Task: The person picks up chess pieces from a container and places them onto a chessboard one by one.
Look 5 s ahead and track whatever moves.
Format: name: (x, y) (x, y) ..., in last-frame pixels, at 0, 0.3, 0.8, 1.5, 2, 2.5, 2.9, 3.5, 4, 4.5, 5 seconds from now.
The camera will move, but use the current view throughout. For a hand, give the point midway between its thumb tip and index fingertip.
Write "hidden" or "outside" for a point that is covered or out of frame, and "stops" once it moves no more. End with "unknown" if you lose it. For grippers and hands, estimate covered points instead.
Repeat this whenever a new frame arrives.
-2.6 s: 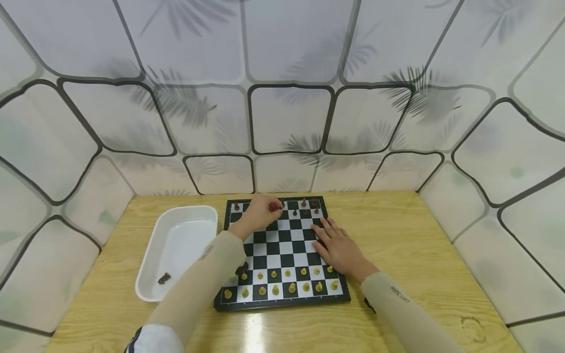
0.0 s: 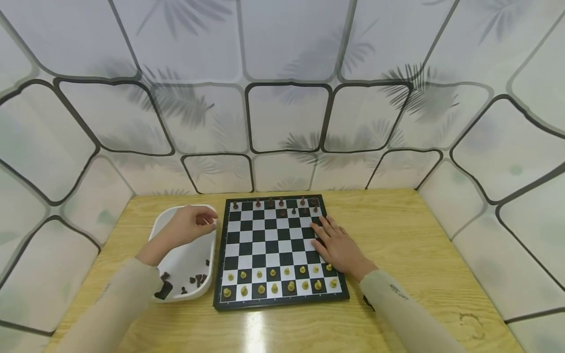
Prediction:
dark brown chess bishop: (199, 280) (199, 280) (199, 280) (199, 280) (199, 277) (200, 277) (202, 275) (200, 268) (200, 252) (200, 235) (218, 220)
left hand: (216, 222) (200, 249) (198, 281) (203, 283) (204, 282) (204, 281) (205, 279) (201, 269) (199, 257) (201, 239) (221, 222)

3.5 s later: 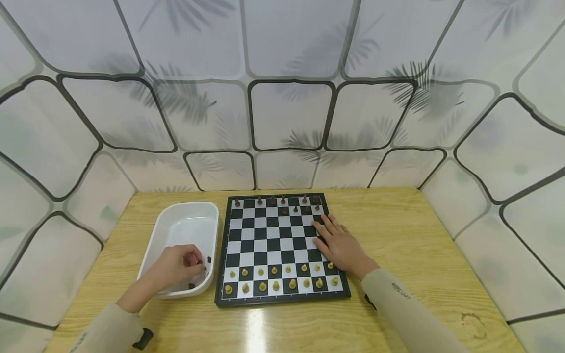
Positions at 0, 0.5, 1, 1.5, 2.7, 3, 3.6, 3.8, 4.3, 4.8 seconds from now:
dark brown chess bishop: (201, 265) (202, 249) (202, 233) (220, 217) (255, 199) (264, 195) (281, 193) (287, 191) (294, 190) (296, 195)
left hand: (203, 266) (201, 254) (203, 236) (223, 220) (256, 202) (267, 200) (285, 195) (290, 192) (297, 191) (301, 195)

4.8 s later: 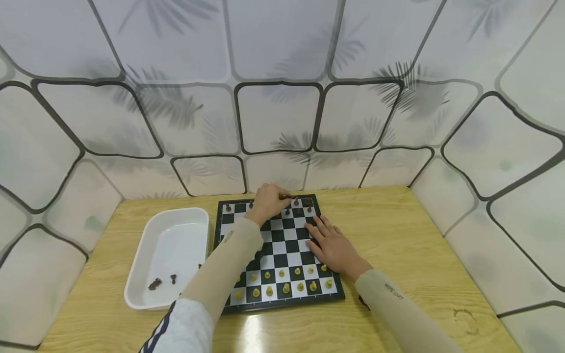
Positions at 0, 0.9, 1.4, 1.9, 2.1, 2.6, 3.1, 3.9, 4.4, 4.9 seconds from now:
left hand: (292, 197) (291, 203) (290, 203) (289, 204) (289, 203) (289, 203) (286, 203) (286, 203) (285, 204) (275, 192)

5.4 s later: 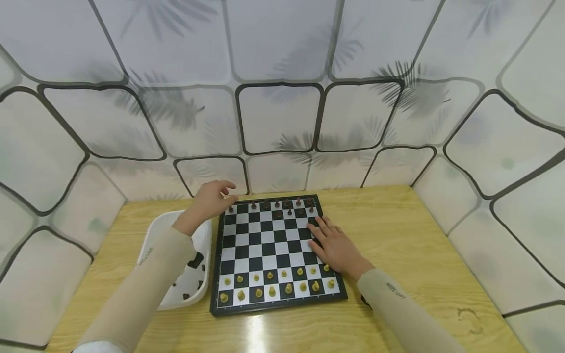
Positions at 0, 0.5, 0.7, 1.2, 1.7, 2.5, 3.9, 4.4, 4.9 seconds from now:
dark brown chess knight: (158, 285) (158, 285) (158, 285) (158, 285) (158, 285) hidden (174, 268) (178, 269) (179, 266)
left hand: (236, 192) (208, 215) (199, 230) (188, 263) (182, 277) (174, 281) (183, 261) (182, 266) (183, 261)

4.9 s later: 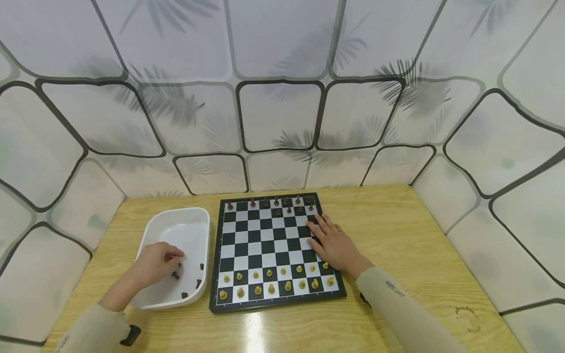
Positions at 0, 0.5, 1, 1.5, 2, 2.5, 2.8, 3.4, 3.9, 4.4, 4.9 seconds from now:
dark brown chess knight: (178, 264) (181, 252) (182, 232) (193, 224) (213, 214) (229, 203) (234, 195) (235, 186) (240, 190) (241, 197) (241, 203)
left hand: (182, 259) (183, 249) (183, 231) (195, 223) (213, 213) (229, 203) (234, 197) (236, 189) (242, 193) (243, 197) (243, 203)

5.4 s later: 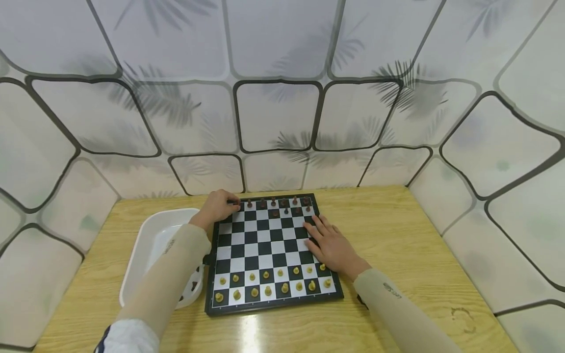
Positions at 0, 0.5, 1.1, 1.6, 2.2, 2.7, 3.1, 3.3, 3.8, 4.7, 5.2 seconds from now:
dark brown chess pawn: (165, 287) (165, 287) (165, 287) (165, 287) (165, 287) (165, 287) (166, 284) (166, 283) (170, 275) (191, 231) (215, 215)
left hand: (240, 204) (239, 205) (223, 192) (198, 212) (187, 250) (179, 282) (171, 287) (169, 290) (176, 281) (198, 235) (222, 218)

